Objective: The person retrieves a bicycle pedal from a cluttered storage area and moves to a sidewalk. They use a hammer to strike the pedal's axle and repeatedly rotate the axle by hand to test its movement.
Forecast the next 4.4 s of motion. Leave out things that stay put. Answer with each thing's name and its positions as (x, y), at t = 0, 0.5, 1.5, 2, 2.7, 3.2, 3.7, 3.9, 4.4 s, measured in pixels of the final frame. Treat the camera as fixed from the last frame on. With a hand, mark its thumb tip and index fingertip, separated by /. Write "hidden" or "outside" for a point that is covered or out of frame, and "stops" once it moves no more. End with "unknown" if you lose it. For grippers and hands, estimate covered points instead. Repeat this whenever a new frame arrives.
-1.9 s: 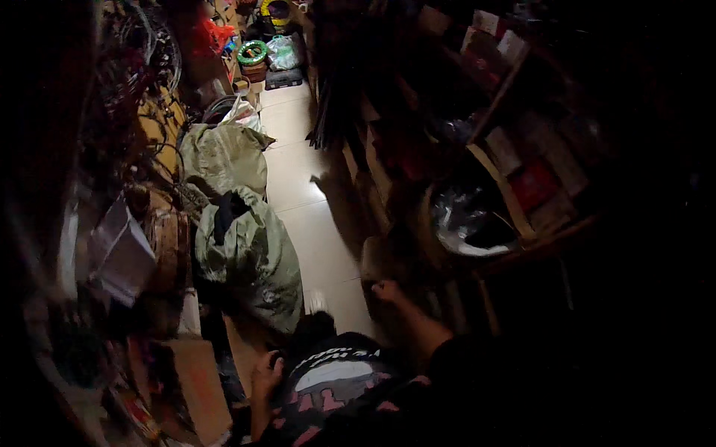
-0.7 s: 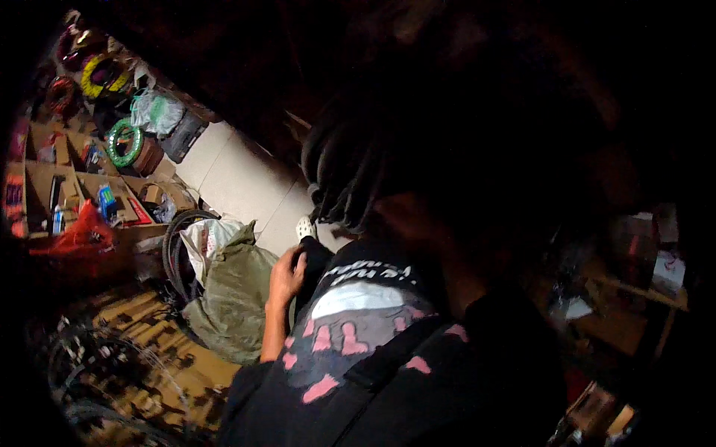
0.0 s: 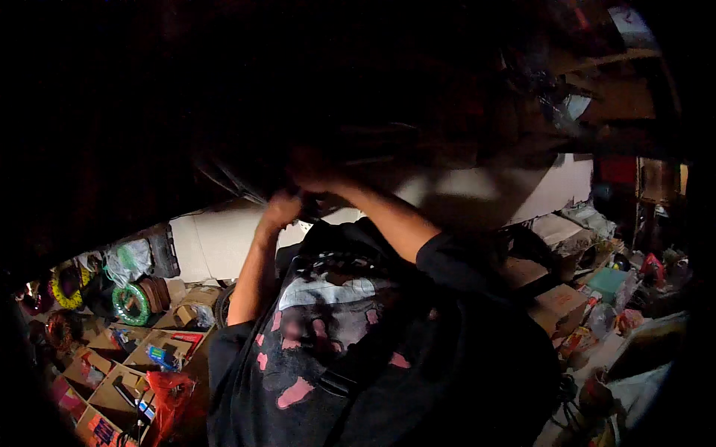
tied pair of black bicycle pedals: hidden (317, 203) (341, 194) (429, 172) (510, 187) (540, 198) (564, 217) (579, 215) (607, 203)
left hand: (310, 198)/(312, 182) (309, 194)/(301, 176) (338, 186)/(337, 164) (407, 141)/(425, 140) (517, 175)/(516, 161) (537, 186)/(539, 183) (571, 207)/(572, 206) (585, 204)/(587, 202) (610, 189)/(608, 193)
right hand: (290, 165)/(287, 157) (351, 122)/(353, 106) (415, 108)/(415, 95) (466, 197)/(458, 192) (527, 201)/(516, 183) (553, 216)/(544, 206) (565, 227)/(558, 222) (578, 224)/(572, 219) (610, 210)/(604, 208)

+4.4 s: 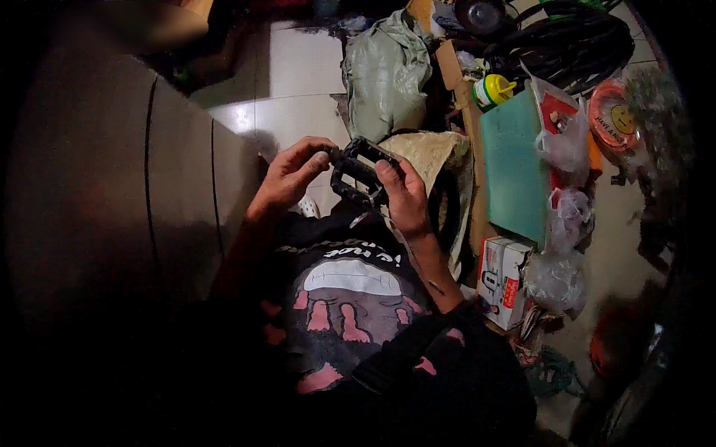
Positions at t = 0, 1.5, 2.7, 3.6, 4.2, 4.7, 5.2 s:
tied pair of black bicycle pedals: (362, 173) outside outside outside outside outside outside
left hand: (325, 157)/(336, 150) outside outside outside outside outside outside
right hand: (384, 164)/(375, 155) outside outside outside (323, 0)/outside outside outside

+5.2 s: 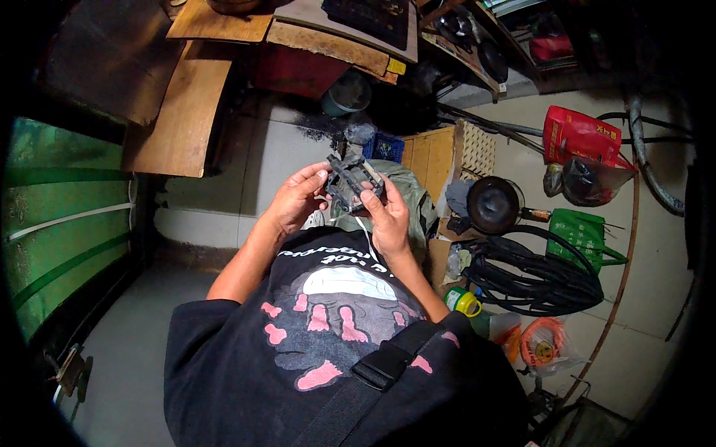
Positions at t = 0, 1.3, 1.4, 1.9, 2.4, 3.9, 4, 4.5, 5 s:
tied pair of black bicycle pedals: (355, 182) (353, 187) (352, 187) (346, 192) (342, 193) (343, 194) (342, 194) (323, 198) (312, 202)
left hand: (324, 172)/(332, 166) (321, 173)/(326, 170) (316, 168)/(321, 165) (313, 166)/(317, 166) (311, 164)/(308, 174) (310, 175)/(314, 169) (309, 174)/(314, 171) (297, 177)/(299, 189) (292, 185)/(297, 196)
right hand: (366, 195)/(371, 173) (377, 185)/(361, 180) (376, 186)/(364, 178) (366, 189)/(355, 178) (356, 196)/(357, 175) (361, 191)/(355, 180) (362, 188)/(353, 182) (341, 171)/(339, 189) (325, 172)/(324, 195)

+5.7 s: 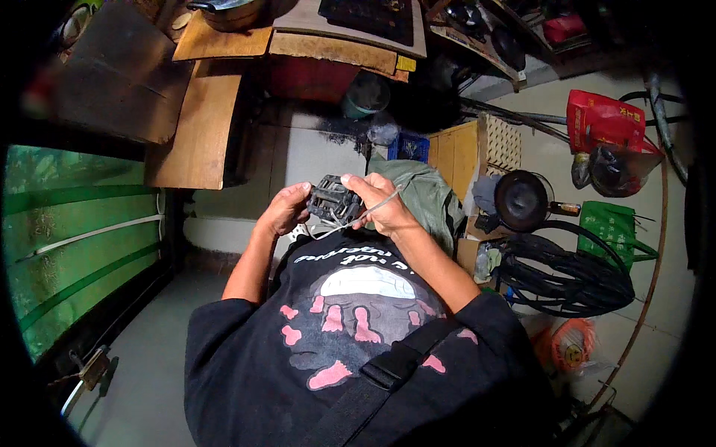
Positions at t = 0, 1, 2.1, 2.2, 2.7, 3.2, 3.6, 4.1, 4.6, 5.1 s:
tied pair of black bicycle pedals: (333, 201) (333, 200) (338, 164) (333, 164) (313, 171) (321, 176) stops
left hand: (308, 182)/(311, 196) (306, 190)/(309, 182) (323, 183)/(317, 165) (315, 176)/(309, 163) (289, 161)/(296, 161) (295, 162)/(306, 166) (295, 164)/(307, 168) (288, 160)/(305, 167) stops
right hand: (346, 175)/(352, 191) (348, 178)/(347, 185) (348, 190)/(342, 171) (339, 199)/(334, 185) (352, 172)/(347, 150) (356, 171)/(362, 168) (356, 166)/(367, 171) (358, 175)/(351, 159) (356, 176)/(352, 162) (350, 160)/(367, 172)

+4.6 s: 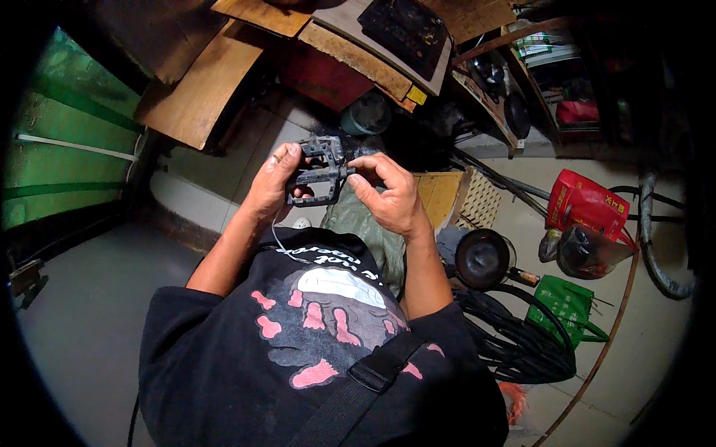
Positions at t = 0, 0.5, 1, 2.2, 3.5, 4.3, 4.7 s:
tied pair of black bicycle pedals: (318, 171) (317, 167) (296, 179) (228, 176) (187, 247) (93, 371) (87, 390)
green plastic strip curtain: (67, 144) (67, 144) (67, 144) (67, 144) (67, 144) hidden (56, 258)
left hand: (294, 143)/(303, 157) (296, 140)/(305, 153) (275, 152)/(281, 167) (196, 178)/(213, 161) (161, 242)/(169, 246) (91, 386)/(90, 375) (89, 407)/(84, 389)
right hand: (354, 181)/(354, 167) (352, 165)/(361, 182) (330, 178)/(335, 185) unknown

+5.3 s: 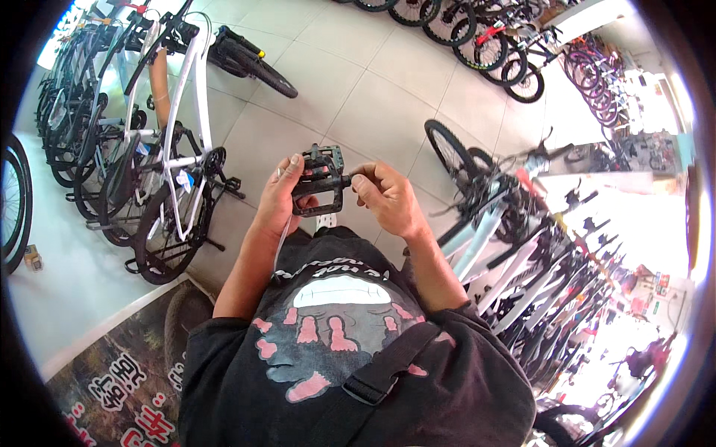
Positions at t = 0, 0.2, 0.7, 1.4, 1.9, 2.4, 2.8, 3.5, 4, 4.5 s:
tied pair of black bicycle pedals: (319, 180) (359, 105) (462, 38) (529, 26) (582, 67) (560, 73) (599, 105) (612, 121) (615, 137) (623, 155)
left hand: (296, 153)/(308, 162) (333, 78)/(343, 90) (460, 21)/(454, 31) (523, 19)/(522, 27) (580, 65)/(578, 65) (561, 67)/(558, 71) (599, 101)/(597, 101) (609, 116)/(609, 119) (616, 135)/(615, 135) (623, 153)/(622, 153)
right hand: (355, 179)/(353, 177) (399, 99)/(403, 117) (483, 53)/(473, 69) (539, 40)/(542, 35) (586, 73)/(588, 74) (564, 79)/(560, 82) (602, 112)/(599, 112) (615, 126)/(616, 127) (615, 142)/(614, 141) (624, 160)/(624, 161)

